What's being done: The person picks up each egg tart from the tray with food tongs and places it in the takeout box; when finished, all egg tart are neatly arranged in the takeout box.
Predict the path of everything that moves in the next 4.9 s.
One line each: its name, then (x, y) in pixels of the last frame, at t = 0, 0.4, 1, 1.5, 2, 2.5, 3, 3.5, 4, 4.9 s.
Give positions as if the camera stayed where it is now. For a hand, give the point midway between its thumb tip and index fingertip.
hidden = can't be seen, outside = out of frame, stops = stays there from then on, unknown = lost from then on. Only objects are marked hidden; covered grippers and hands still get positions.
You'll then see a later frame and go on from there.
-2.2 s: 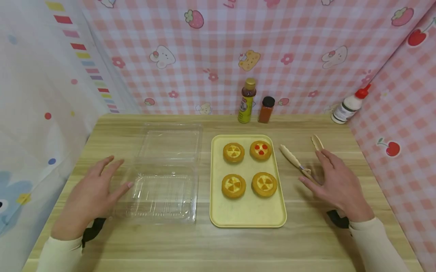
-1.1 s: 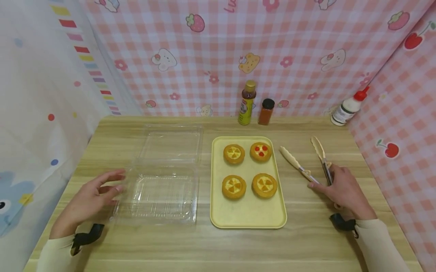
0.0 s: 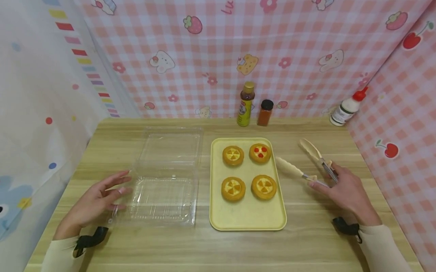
metal food tongs with cream tips: (307, 177) (303, 185) (298, 198) (296, 206) (294, 204) (291, 193) (271, 182) (241, 179) (207, 184) (170, 202)
egg tart with orange fruit wedges: (264, 187) (264, 187) (264, 187) (264, 187) (264, 186) (260, 174) (238, 167) (209, 167) (177, 176) (142, 200)
right hand: (313, 173) (309, 183) (302, 194) (299, 198) (298, 199) (295, 188) (275, 177) (247, 172) (215, 173) (179, 189)

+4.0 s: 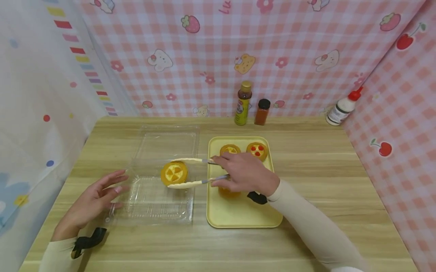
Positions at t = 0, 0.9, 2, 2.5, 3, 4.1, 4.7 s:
metal food tongs with cream tips: (204, 181) (167, 199) (166, 198) (185, 191) (218, 181) (276, 167) (280, 170)
egg tart with orange fruit wedges: (174, 174) (139, 197) (137, 200) stops
right hand: (212, 171) (177, 187) (175, 183) (193, 179) (224, 172) (282, 163) (284, 167)

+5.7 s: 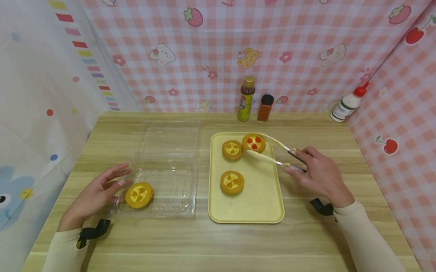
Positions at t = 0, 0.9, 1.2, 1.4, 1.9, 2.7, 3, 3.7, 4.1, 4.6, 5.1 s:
metal food tongs with cream tips: (279, 163) (251, 162) (237, 164) (228, 166) (205, 175) (185, 183) (182, 186) (194, 179) (214, 176) (234, 177) (250, 188)
egg tart with red berries: (253, 144) (222, 144) (207, 148) (197, 152) (175, 166) (160, 176) stops
right hand: (284, 160) (257, 158) (243, 160) (234, 160) (212, 167) (193, 174) (192, 176) (202, 168) (220, 167) (240, 169) (254, 178)

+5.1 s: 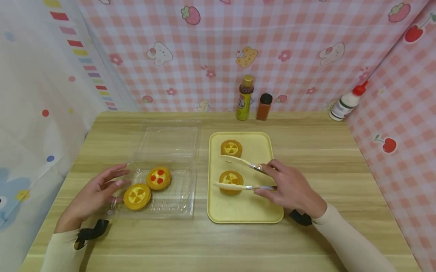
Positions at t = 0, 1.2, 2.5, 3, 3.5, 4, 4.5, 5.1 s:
metal food tongs with cream tips: (249, 187) (258, 197) (238, 182) (220, 185) (205, 193) (196, 197) (186, 200) (189, 195)
egg tart with orange fruit wedges: (230, 182) (230, 182) (206, 170) (187, 176) (173, 186) (166, 194) (158, 198) (161, 199)
right hand: (254, 178) (263, 189) (241, 175) (225, 177) (211, 182) (202, 185) (194, 188) (196, 180)

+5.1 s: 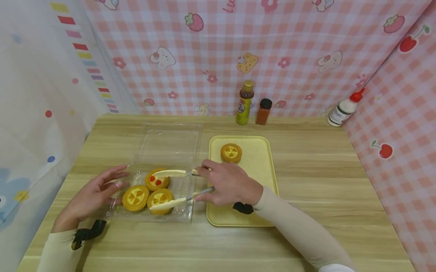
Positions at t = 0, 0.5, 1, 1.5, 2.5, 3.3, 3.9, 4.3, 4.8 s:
metal food tongs with cream tips: (189, 198) (199, 189) (221, 176) (243, 167) (254, 168) (245, 170) (227, 174) (214, 182) (205, 186)
egg tart with yellow fruit wedges: (231, 153) (231, 153) (231, 153) (231, 153) (231, 153) (219, 154) (198, 160) (184, 170) (177, 175)
right hand: (196, 183) (207, 177) (228, 168) (249, 160) (258, 163) (250, 165) (233, 169) (220, 174) (212, 178)

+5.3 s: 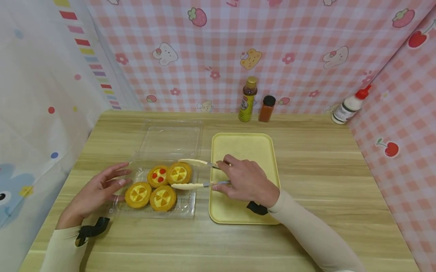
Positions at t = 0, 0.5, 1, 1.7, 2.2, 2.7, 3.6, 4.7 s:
metal food tongs with cream tips: (206, 185) (208, 185) (217, 177) (251, 165) (278, 164) (298, 164) (298, 172) (284, 158)
right hand: (213, 176) (216, 175) (224, 169) (257, 161) (284, 161) (303, 167) (307, 171) (281, 146)

